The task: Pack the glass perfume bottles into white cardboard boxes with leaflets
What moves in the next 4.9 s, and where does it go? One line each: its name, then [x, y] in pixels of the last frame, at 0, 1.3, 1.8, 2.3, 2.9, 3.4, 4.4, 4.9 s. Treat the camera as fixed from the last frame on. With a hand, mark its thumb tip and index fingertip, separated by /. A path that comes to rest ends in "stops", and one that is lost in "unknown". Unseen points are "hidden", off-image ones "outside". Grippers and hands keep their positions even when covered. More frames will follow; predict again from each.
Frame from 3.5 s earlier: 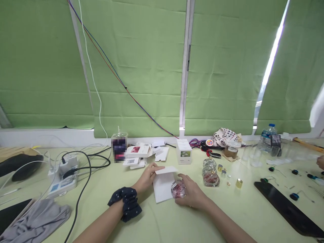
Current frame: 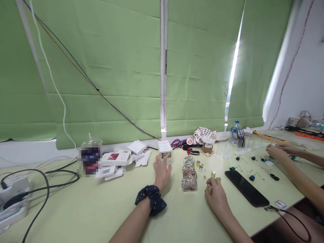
white perfume box with green flower picture: [166, 153] [144, 185] [139, 191] [138, 196] [135, 193] [135, 195] [124, 189] [97, 166]
white folded cardboard insert: hidden hidden hidden hidden hidden hidden [139, 195] [145, 185]
left hand: [169, 166]/[169, 155] [139, 187]/[138, 180] [143, 208]/[142, 182] [142, 211]/[142, 187] [136, 207]/[135, 183] [136, 207]/[136, 189] [117, 217]/[128, 186] [89, 168]/[102, 163]
right hand: [210, 189]/[206, 186] [148, 185]/[142, 176] [143, 191]/[144, 179] [143, 194]/[144, 184] [149, 191]/[143, 190] [142, 198]/[144, 197] [140, 189]/[140, 196] [151, 180]/[152, 186]

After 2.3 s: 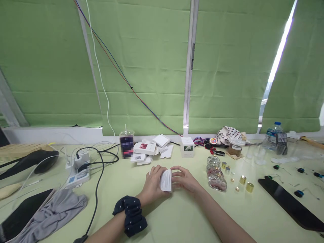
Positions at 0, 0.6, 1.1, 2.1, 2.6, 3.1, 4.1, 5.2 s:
white perfume box with green flower picture: [166, 180] [163, 177] [163, 179] [155, 172] [134, 149] [153, 164] [157, 154] hidden
white folded cardboard insert: hidden hidden hidden [168, 180] [172, 172] [172, 179] [168, 179] [169, 179]
left hand: [169, 193]/[169, 173] [165, 188]/[164, 169] [164, 189]/[164, 174] [152, 192]/[158, 170] [131, 150]/[138, 147] [148, 153]/[155, 155] [159, 146]/[156, 145] [174, 168]/[169, 174]
right hand: [172, 179]/[171, 171] [176, 178]/[171, 176] [171, 182]/[172, 182] [168, 175]/[167, 180] [177, 169]/[178, 174] [179, 170]/[180, 163] [171, 171]/[169, 183] [186, 185]/[182, 166]

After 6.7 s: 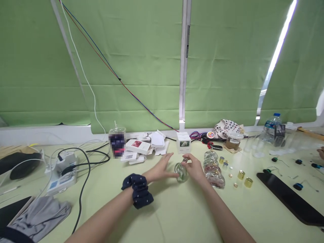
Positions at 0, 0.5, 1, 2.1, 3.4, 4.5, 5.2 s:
greenish round glass perfume bottle: [181, 172] [170, 179] [161, 185] [167, 188] [215, 187] [208, 163] [207, 159]
silver perfume cap: [184, 162] [177, 166] [169, 175] [198, 189] [253, 191] [253, 191] hidden
row of round glass perfume bottles: [212, 164] [212, 164] [212, 164] [212, 164] [213, 164] [208, 154] [205, 150]
left hand: [179, 177]/[175, 154] [171, 179]/[175, 173] [161, 174]/[168, 181] [171, 190]/[164, 186] [176, 184]/[174, 173] [169, 182]/[171, 181] [196, 188]/[197, 190]
right hand: [183, 162]/[182, 157] [172, 167]/[175, 166] [168, 170]/[169, 172] [196, 191]/[197, 188] [211, 192]/[222, 164] [204, 170]/[212, 148] [216, 158]/[218, 144]

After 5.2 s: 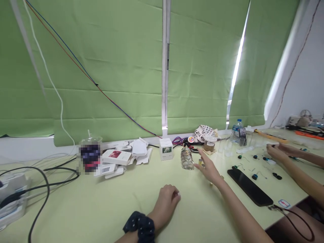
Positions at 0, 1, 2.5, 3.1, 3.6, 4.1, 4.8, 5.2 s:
white perfume box with green flower picture: [166, 149] [166, 149] [162, 154] [149, 189] [151, 188] [144, 192] [144, 194] [133, 197]
left hand: [177, 195]/[179, 197] [211, 185]/[212, 188] [147, 194]/[144, 181] [151, 203]/[151, 177] [149, 202]/[148, 176] [138, 201]/[142, 178] [129, 211]/[141, 185] [124, 215]/[131, 189]
right hand: [195, 163]/[196, 149] [214, 169]/[207, 162] [160, 159]/[164, 149] [156, 185]/[156, 175] [164, 183]/[161, 176] [150, 189]/[152, 190] [150, 190]/[152, 195] [156, 184]/[158, 186]

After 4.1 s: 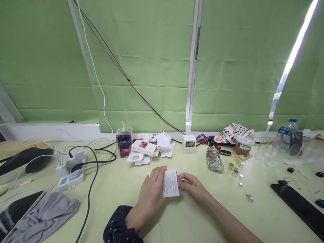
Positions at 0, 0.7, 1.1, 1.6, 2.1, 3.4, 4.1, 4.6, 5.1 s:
white perfume box with green flower picture: [170, 184] [170, 185] [160, 185] [136, 174] [158, 177] [151, 135] [155, 135] stops
white folded cardboard insert: hidden hidden [179, 184] [178, 180] [183, 177] [178, 180] [174, 178] [174, 179] [160, 132]
greenish round glass perfume bottle: hidden hidden hidden hidden hidden hidden [179, 180] [185, 177] [194, 177]
left hand: [165, 190]/[168, 169] [156, 197]/[167, 176] [152, 199]/[158, 177] [142, 173]/[142, 164] [157, 170]/[165, 171] [155, 136]/[155, 142] [171, 164]/[171, 174] [171, 172]/[175, 163] [165, 134]/[155, 126]
right hand: [177, 182]/[178, 183] [177, 183]/[178, 187] [182, 178]/[183, 180] [187, 174]/[190, 174] [168, 190]/[166, 182] [191, 167]/[191, 169] [186, 171]/[190, 167] [183, 186]/[185, 171] [192, 184]/[195, 170]

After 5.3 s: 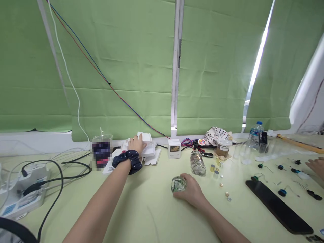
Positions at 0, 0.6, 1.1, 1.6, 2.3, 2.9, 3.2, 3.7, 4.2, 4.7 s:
greenish round glass perfume bottle: [178, 185] [177, 186] [174, 182] [173, 186] [178, 191] [212, 179] [216, 178] [214, 178] [214, 187] [252, 207]
silver perfume cap: hidden hidden [185, 177] [209, 165] hidden hidden hidden hidden hidden hidden
left hand: [146, 144]/[142, 136] [162, 177]/[167, 160] [180, 185]/[179, 180] [176, 184]/[173, 182] [184, 195]/[177, 187] [214, 184]/[212, 178] [215, 183]/[214, 176] [214, 183]/[213, 177] [209, 190]/[213, 187] [195, 174]/[195, 170]
right hand: [177, 193]/[180, 177] [173, 197]/[178, 177] [178, 175]/[180, 177] [206, 162]/[205, 161] [203, 198]/[201, 202] [228, 183]/[227, 185] [227, 184]/[226, 184] [226, 167]/[231, 171] [217, 188]/[214, 177] [252, 208]/[250, 198]

